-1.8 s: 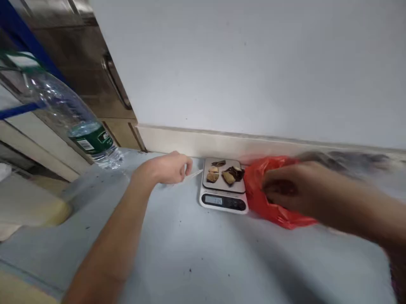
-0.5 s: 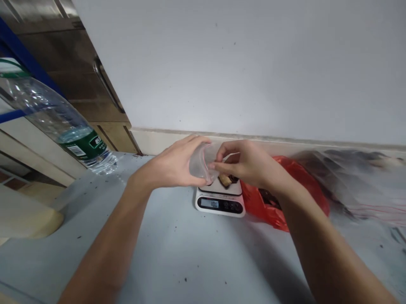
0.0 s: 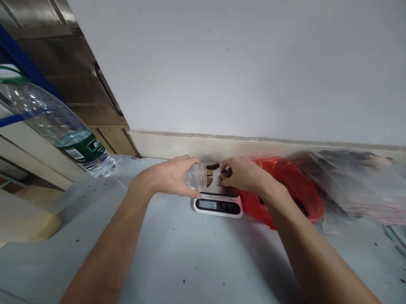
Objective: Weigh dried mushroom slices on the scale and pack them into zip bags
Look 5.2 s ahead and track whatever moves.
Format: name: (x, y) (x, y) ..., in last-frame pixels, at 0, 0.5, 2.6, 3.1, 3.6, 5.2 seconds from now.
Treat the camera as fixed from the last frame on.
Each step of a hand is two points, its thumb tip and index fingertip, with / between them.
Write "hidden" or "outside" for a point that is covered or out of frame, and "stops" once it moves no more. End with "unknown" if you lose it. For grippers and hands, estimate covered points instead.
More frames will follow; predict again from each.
clear zip bag: (194, 178) (192, 172) hidden (198, 178) (216, 172) (215, 170)
bunch of dark dried mushroom slices: (225, 174) hidden hidden (193, 201) (211, 184) (207, 184)
tan dried mushroom slice: (209, 177) (209, 177) hidden (209, 201) hidden hidden
left hand: (202, 197)/(201, 167) (210, 185)/(202, 167) unknown
right hand: (229, 183)/(221, 184) (198, 162)/(204, 160) (205, 171)/(207, 170) (213, 162)/(220, 165) (221, 157)/(223, 155) (239, 153)/(254, 161)

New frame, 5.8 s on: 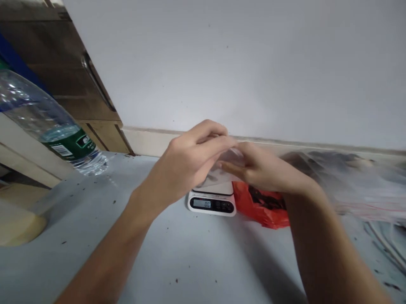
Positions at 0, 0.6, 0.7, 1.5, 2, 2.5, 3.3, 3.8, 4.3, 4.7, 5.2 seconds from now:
clear zip bag: (222, 167) (368, 173) (352, 176) (351, 176) (318, 185) (395, 182) (359, 197) (371, 196) (373, 174) stops
left hand: (221, 145)/(233, 153) (274, 184)/(280, 194) (280, 187)/(287, 196) (203, 177)/(204, 178) (251, 189)/(251, 197) (280, 184)/(299, 190) (287, 181)/(293, 187) (256, 173)/(262, 175) (210, 186)/(210, 180) (209, 185)/(208, 175) (208, 189)/(212, 176)

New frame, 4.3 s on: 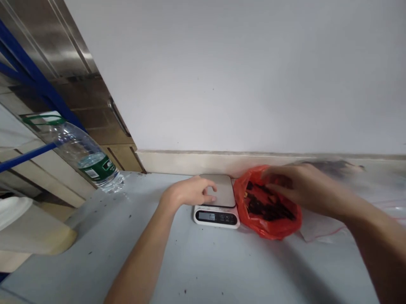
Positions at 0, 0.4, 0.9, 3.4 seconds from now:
right hand: (272, 180)/(267, 190) (262, 181)/(264, 193) (265, 179)/(272, 190) unknown

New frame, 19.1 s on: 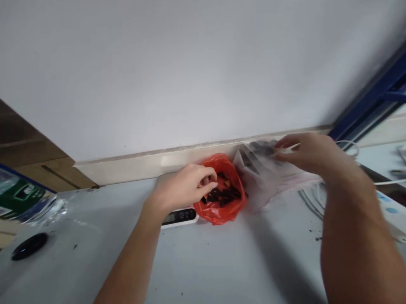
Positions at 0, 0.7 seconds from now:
clear zip bag: (273, 167) (203, 173)
left hand: (213, 183)/(214, 191) (175, 148)/(165, 159)
right hand: (272, 151)/(276, 152) (195, 154)/(201, 161)

